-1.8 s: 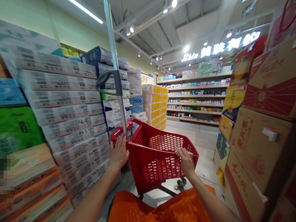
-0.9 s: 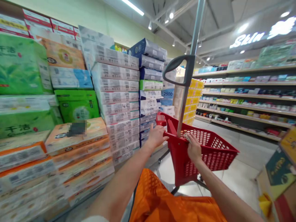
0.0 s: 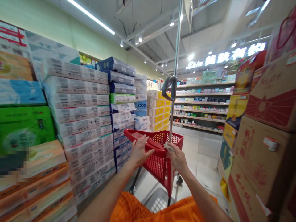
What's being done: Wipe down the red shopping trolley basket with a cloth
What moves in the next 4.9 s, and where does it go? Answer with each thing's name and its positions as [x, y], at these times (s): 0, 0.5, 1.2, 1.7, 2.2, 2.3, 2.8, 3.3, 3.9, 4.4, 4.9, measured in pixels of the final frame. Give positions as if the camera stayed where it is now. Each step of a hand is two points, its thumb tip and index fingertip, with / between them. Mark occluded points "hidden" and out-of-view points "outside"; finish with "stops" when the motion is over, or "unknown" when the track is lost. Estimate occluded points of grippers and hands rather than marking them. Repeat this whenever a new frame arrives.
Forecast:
small white cloth: [168, 147] [173, 143] [161, 141] [168, 141] [155, 141] [163, 140] [155, 141] [153, 142] [142, 143] [136, 141] [133, 136]
left hand: [155, 152]/[151, 141] [152, 150]/[149, 139] [150, 155]/[152, 141] [171, 144]/[170, 138] [154, 140]/[154, 137] [162, 142]/[161, 137] [153, 140]/[155, 138] [150, 141]/[153, 138] [142, 140]/[145, 136] [136, 140]/[139, 136] [134, 139]/[137, 136]
right hand: [169, 148]/[165, 143] [174, 143]/[168, 141] [164, 148]/[157, 140] [169, 150]/[172, 133] [173, 143]/[171, 141] [172, 142]/[171, 143] [175, 145]/[173, 143] [175, 145]/[173, 144] [177, 146]/[174, 144] stops

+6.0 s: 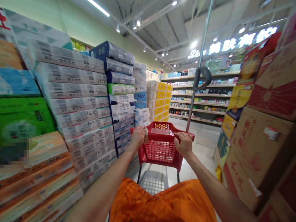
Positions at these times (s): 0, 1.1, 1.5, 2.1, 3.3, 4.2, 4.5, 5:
red shopping trolley: [161, 145] [164, 144] [164, 143] [161, 142] [161, 143] [166, 150] [164, 146] [162, 144]
small white cloth: [146, 134] [150, 134] [153, 129] [160, 131] [190, 130] [189, 133] [170, 133] [174, 131]
left hand: [143, 129]/[145, 127] [148, 131]/[150, 128] [153, 128]/[154, 124] [150, 133]/[149, 129] [151, 135]/[149, 129] [157, 140]/[153, 132] [155, 139]/[153, 131] [153, 138]/[152, 130]
right hand: [176, 137]/[174, 134] [180, 137]/[176, 134] [172, 137]/[170, 129] [162, 134]/[161, 130] [188, 133]/[184, 129] [185, 135]/[184, 128] [174, 139]/[169, 133] [177, 137]/[172, 132]

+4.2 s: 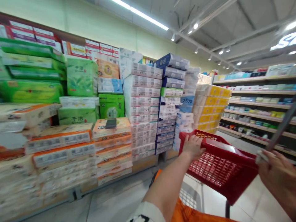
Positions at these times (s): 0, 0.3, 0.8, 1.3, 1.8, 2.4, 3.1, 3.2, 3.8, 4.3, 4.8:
red shopping trolley: [217, 163] [216, 158] [214, 155] [213, 156] [215, 156] [215, 156] [216, 156] [215, 155] [215, 155] [214, 156] [219, 156]
small white cloth: [262, 157] [227, 147] [233, 145] [227, 144] [243, 148] [268, 155] [246, 150] [228, 142] [231, 143] [232, 143] [223, 143]
left hand: [207, 148]/[202, 138] [204, 146]/[201, 137] [201, 144]/[200, 137] [200, 145]/[200, 136] [201, 145]/[201, 137] [201, 145]/[200, 136] [203, 145]/[202, 136] [203, 145]/[202, 136] [201, 147]/[201, 137] [196, 142]/[194, 133] [201, 146]/[200, 140]
right hand: [254, 157]/[252, 147] [232, 155]/[225, 146] [239, 155]/[230, 146] [232, 153]/[224, 145] [245, 156]/[236, 147] [261, 158]/[253, 149] [245, 155]/[236, 146] [233, 153]/[224, 145] [233, 148]/[227, 139] [231, 146]/[226, 139] [229, 148]/[223, 140]

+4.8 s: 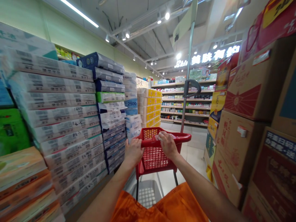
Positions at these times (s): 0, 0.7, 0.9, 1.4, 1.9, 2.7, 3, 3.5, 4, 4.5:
red shopping trolley: [156, 150] [153, 150] [152, 150] [149, 155] [148, 155] [145, 153] [143, 154] stops
small white cloth: [159, 137] [177, 135] [176, 139] [163, 142] [162, 145] [170, 158] [177, 138] [163, 159] [177, 136] [171, 134]
left hand: [145, 147]/[143, 141] [162, 153]/[163, 142] [161, 156]/[159, 142] [157, 160]/[156, 146] [154, 162]/[155, 148] [151, 162]/[151, 148] [150, 162]/[150, 148] [162, 158]/[163, 157] [159, 156]/[160, 154] [142, 162]/[142, 151]
right hand: [162, 139]/[158, 134] [180, 138]/[175, 134] [180, 141]/[174, 137] [166, 145]/[162, 142] [164, 148]/[159, 145] [173, 159]/[167, 157] [176, 146]/[171, 142] [167, 156]/[163, 150] [176, 143]/[171, 137] [172, 145]/[167, 139]

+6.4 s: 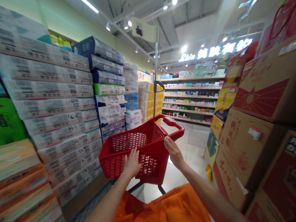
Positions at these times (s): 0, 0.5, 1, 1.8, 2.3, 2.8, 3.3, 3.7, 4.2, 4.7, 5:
red shopping trolley: [139, 151] [139, 151] [140, 152] [142, 151] [143, 152] [144, 154] [144, 153] [145, 151] stops
small white cloth: [166, 141] [157, 139] [147, 144] [133, 152] [108, 155] [106, 158] [119, 161] [112, 165] [118, 162] [132, 156] [138, 163]
left hand: [138, 164]/[139, 151] [138, 165]/[139, 152] [136, 163]/[138, 149] [131, 153]/[133, 149] [110, 157]/[114, 151] [105, 166]/[109, 158] [114, 165]/[117, 157] [101, 170]/[110, 166] [105, 181]/[107, 171] [117, 181]/[121, 167] [124, 182]/[129, 166]
right hand: [169, 149]/[163, 144] [159, 144]/[153, 140] [153, 148]/[145, 142] [159, 147]/[157, 140] [160, 144]/[157, 143] [160, 145]/[158, 143] [155, 148]/[153, 142] [113, 167]/[107, 161] [119, 172]/[113, 169] [133, 167]/[128, 163] [138, 172]/[133, 167]

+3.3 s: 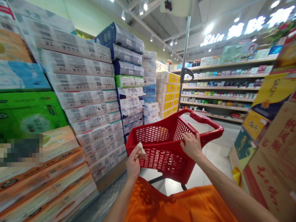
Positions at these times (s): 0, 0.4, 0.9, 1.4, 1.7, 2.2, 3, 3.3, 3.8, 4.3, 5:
small white cloth: [141, 151] [136, 155] [140, 152] [154, 148] [159, 156] [170, 148] [192, 146] [195, 157] [185, 140] [188, 138] [183, 138]
left hand: [137, 155]/[139, 147] [127, 158]/[133, 155] [129, 167]/[130, 159] [141, 170]/[143, 157] [147, 172]/[150, 157] [158, 169]/[161, 156] [173, 167]/[177, 154] [176, 163]/[180, 151] [162, 157]/[161, 142] [164, 158]/[163, 142] [157, 158]/[155, 143]
right hand: [179, 143]/[176, 136] [137, 157]/[131, 151] [142, 162]/[137, 158] [155, 159]/[150, 154] [160, 164]/[155, 158] [172, 158]/[167, 153] [195, 154]/[188, 148] [198, 158]/[190, 153] [192, 139]/[184, 136] [194, 138]/[188, 136] [186, 139]/[181, 136]

